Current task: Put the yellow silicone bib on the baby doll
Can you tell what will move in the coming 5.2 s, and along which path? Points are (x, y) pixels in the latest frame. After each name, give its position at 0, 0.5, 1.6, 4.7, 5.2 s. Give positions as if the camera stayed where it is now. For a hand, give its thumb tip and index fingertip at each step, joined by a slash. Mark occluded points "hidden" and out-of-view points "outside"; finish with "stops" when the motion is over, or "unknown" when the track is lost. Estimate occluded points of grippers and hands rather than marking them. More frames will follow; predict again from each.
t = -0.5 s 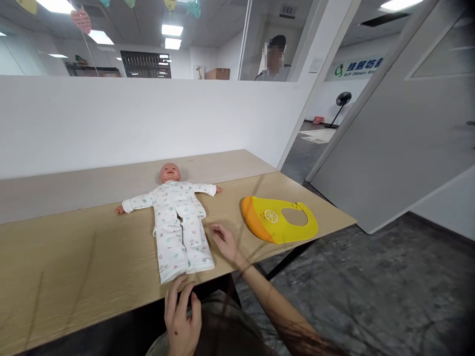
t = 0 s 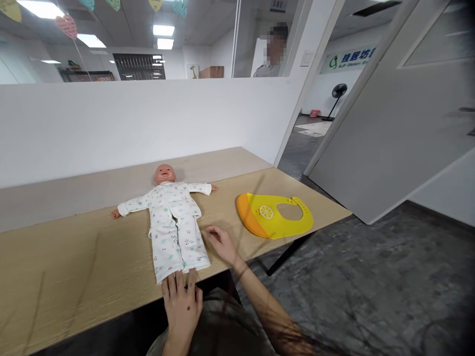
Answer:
yellow silicone bib: (270, 215) (270, 215) (270, 215) (231, 183) (177, 200)
right hand: (207, 234)/(204, 233) (206, 235)/(203, 234) (195, 214)/(191, 214) (256, 173)/(239, 174) (192, 168)/(181, 171)

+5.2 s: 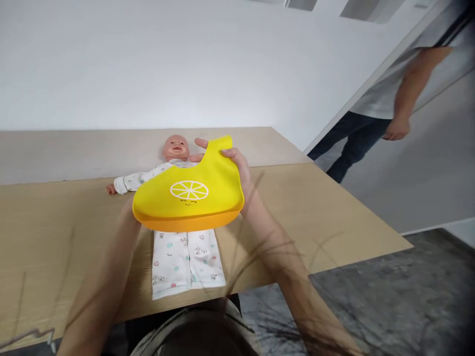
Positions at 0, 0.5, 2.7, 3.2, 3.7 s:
yellow silicone bib: (190, 193) (181, 169) (179, 180) stops
right hand: (223, 150)/(203, 149) (210, 121)/(193, 128) (192, 149)/(187, 153) unknown

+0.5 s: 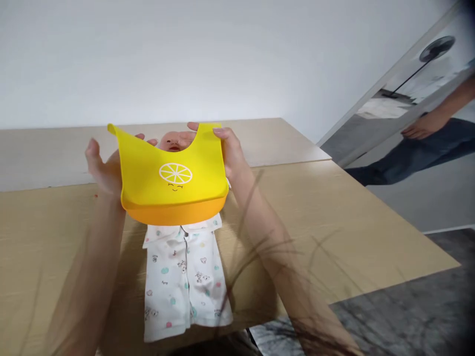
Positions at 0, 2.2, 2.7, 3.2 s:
left hand: (122, 139)/(148, 144) (155, 159)/(161, 160) (155, 158)/(158, 155) (150, 158)/(159, 155)
right hand: (211, 116)/(189, 125) (190, 147)/(185, 152) unknown

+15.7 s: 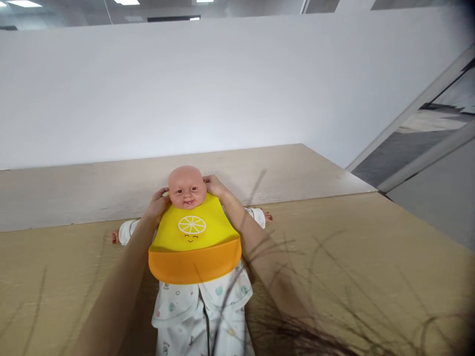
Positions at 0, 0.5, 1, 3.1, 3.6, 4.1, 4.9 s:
yellow silicone bib: (193, 232) (191, 227) (192, 225) (189, 223) stops
baby doll in white pajamas: (199, 287) (198, 276) (197, 272) stops
left hand: (176, 197)/(172, 190) (176, 195)/(175, 189) (176, 197)/(179, 196) (122, 236)/(122, 239) (123, 253)/(120, 254) (155, 305)/(157, 286) (150, 298)/(150, 294)

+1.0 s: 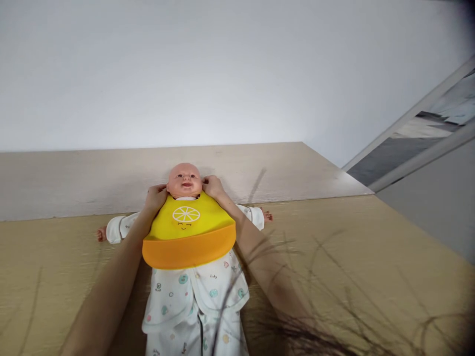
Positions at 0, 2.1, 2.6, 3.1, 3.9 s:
left hand: (171, 191)/(173, 190) (110, 232)/(110, 235) (110, 251)/(107, 252) (144, 308)/(147, 286) (139, 300)/(139, 294)
right hand: (196, 177)/(197, 178) (257, 218)/(256, 222) (264, 228)/(263, 223) unknown

